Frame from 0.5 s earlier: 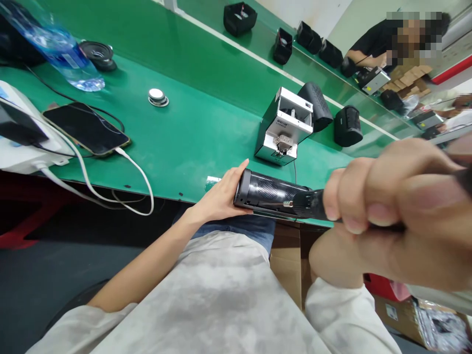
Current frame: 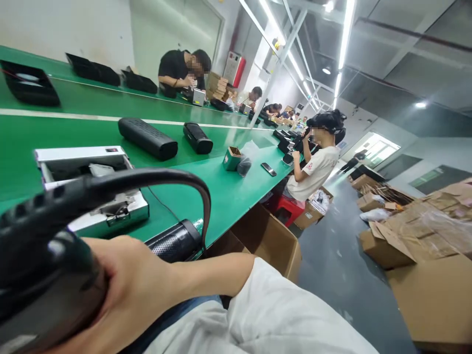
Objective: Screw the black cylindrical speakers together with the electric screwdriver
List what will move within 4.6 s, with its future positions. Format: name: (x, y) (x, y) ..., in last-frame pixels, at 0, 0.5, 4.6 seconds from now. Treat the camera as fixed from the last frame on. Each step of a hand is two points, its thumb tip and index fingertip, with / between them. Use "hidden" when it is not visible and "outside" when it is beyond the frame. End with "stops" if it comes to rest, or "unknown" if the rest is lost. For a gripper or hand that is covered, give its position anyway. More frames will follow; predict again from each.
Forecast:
black electric screwdriver: hidden (154, 167) (92, 133)
black cylindrical speaker: (121, 287) (119, 288) (133, 279)

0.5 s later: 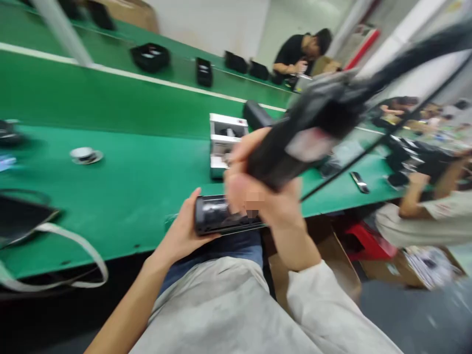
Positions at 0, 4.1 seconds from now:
black electric screwdriver: (301, 135) (269, 101)
left hand: (222, 230)/(207, 189) (216, 237)/(195, 190)
right hand: (332, 71)/(355, 61) (253, 93)/(258, 91)

